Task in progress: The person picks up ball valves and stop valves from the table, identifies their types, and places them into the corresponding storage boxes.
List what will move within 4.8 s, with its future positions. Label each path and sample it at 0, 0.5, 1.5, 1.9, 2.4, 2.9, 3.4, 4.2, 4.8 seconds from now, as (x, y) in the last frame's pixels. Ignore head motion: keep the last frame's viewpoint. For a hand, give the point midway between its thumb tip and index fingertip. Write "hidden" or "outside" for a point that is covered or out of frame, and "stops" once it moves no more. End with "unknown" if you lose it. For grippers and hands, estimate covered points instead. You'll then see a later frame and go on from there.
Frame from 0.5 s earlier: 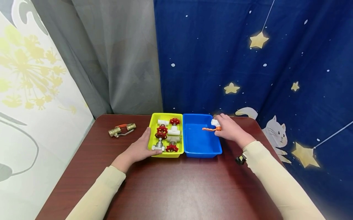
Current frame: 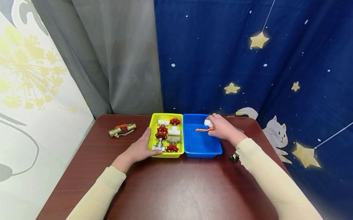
white ball valve with orange lever: (209, 125) (205, 124) (201, 126) (200, 127) (200, 128) stops
right hand: (205, 126) (200, 126) (196, 127) (195, 129) stops

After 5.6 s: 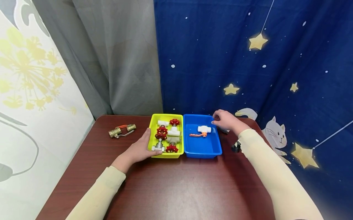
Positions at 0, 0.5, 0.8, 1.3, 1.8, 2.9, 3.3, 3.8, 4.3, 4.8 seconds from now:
silver steel ball valve: (225, 130) (225, 130) (225, 130) (225, 127) (224, 127) (223, 129) (223, 129) (224, 126) (223, 121) (219, 120)
right hand: (210, 120) (219, 118) (221, 120) (219, 126) (219, 126) (218, 130) (218, 130) (219, 128) (218, 123) (213, 122)

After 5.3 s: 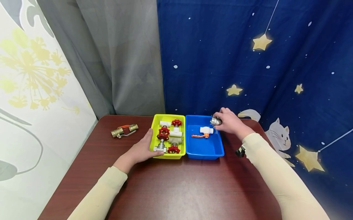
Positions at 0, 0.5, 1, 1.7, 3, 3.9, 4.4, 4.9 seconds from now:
silver steel ball valve: (217, 122) (213, 121) (209, 121) (203, 121) (196, 121) (196, 123) stops
right hand: (211, 123) (207, 123) (202, 123) (196, 122) (189, 123) (189, 124) stops

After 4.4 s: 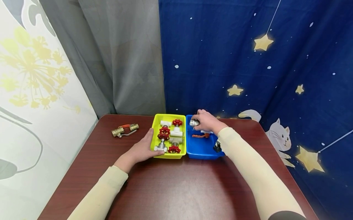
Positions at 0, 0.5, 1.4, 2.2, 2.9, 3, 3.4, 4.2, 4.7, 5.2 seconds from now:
right hand: (189, 124) (188, 125) (187, 127) (187, 129) (187, 130) (187, 130) (187, 129) (188, 129) (193, 125) (204, 126)

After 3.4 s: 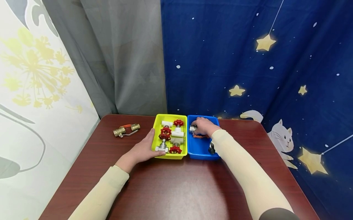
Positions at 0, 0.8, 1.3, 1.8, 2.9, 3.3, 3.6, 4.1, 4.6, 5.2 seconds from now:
right hand: (188, 130) (189, 129) (194, 126) (206, 126) (218, 139) (216, 141) stops

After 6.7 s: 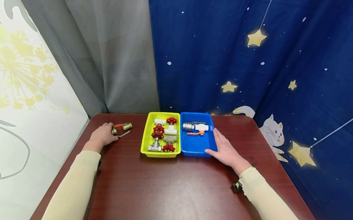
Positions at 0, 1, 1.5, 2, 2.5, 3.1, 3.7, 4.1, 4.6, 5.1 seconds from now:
brass ball valve with silver lever: (114, 131) (115, 133) (119, 130) (124, 128) (132, 127) (146, 127) (161, 128) (170, 130) (182, 132) (190, 134)
left hand: (111, 133) (114, 136) (118, 132) (124, 129) (131, 128) (145, 128) (161, 130) (170, 132) (182, 134) (190, 134)

